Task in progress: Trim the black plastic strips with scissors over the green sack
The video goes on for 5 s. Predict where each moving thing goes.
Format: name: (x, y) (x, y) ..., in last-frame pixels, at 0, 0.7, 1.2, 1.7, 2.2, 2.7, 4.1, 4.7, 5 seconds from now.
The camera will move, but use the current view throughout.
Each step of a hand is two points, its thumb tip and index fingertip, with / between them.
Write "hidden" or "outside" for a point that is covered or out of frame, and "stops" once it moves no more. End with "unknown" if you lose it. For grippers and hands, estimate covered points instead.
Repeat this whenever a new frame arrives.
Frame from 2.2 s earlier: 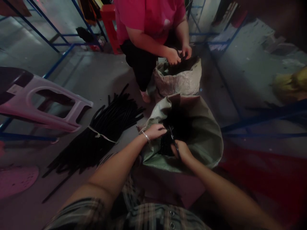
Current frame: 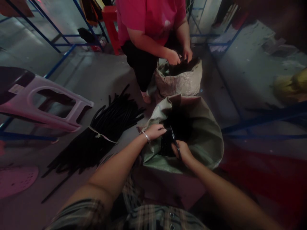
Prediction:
left hand: (166, 130)/(165, 133) (168, 132)/(167, 134) (167, 131)/(166, 133) (166, 130)/(164, 133) (167, 129)/(167, 130) (170, 133)/(169, 134) (168, 132)/(165, 136) (170, 132)/(168, 134) (172, 128)/(172, 129)
right hand: (173, 146)/(176, 150) (169, 147)/(170, 147) (172, 146)/(174, 150) (172, 146)/(175, 151) (169, 146)/(170, 147) (171, 149)/(172, 151) (169, 149)/(170, 153) (175, 144)/(177, 149) (175, 144)/(176, 147)

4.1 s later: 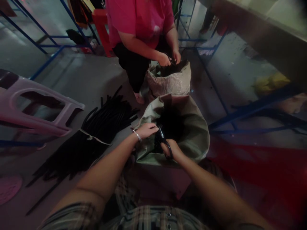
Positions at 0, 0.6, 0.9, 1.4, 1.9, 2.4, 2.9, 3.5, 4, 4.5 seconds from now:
black-handled scissors: (165, 141) (171, 138) (171, 138) (170, 139) (169, 139) (170, 139) (168, 139) (170, 139) stops
left hand: (159, 129)/(157, 133) (162, 128)/(159, 131) (163, 125)/(163, 126) (165, 127)/(165, 129) (164, 126)/(164, 129) (163, 128)/(163, 128) (163, 129)/(165, 123) (164, 128)/(163, 126) stops
right hand: (161, 145)/(163, 149) (167, 140)/(169, 145) (167, 141)/(168, 143) (166, 142)/(167, 143) (167, 143)/(169, 146) (167, 141)/(170, 146) (165, 143)/(166, 144) (167, 142)/(169, 146) (168, 141)/(170, 146) (167, 139)/(168, 144)

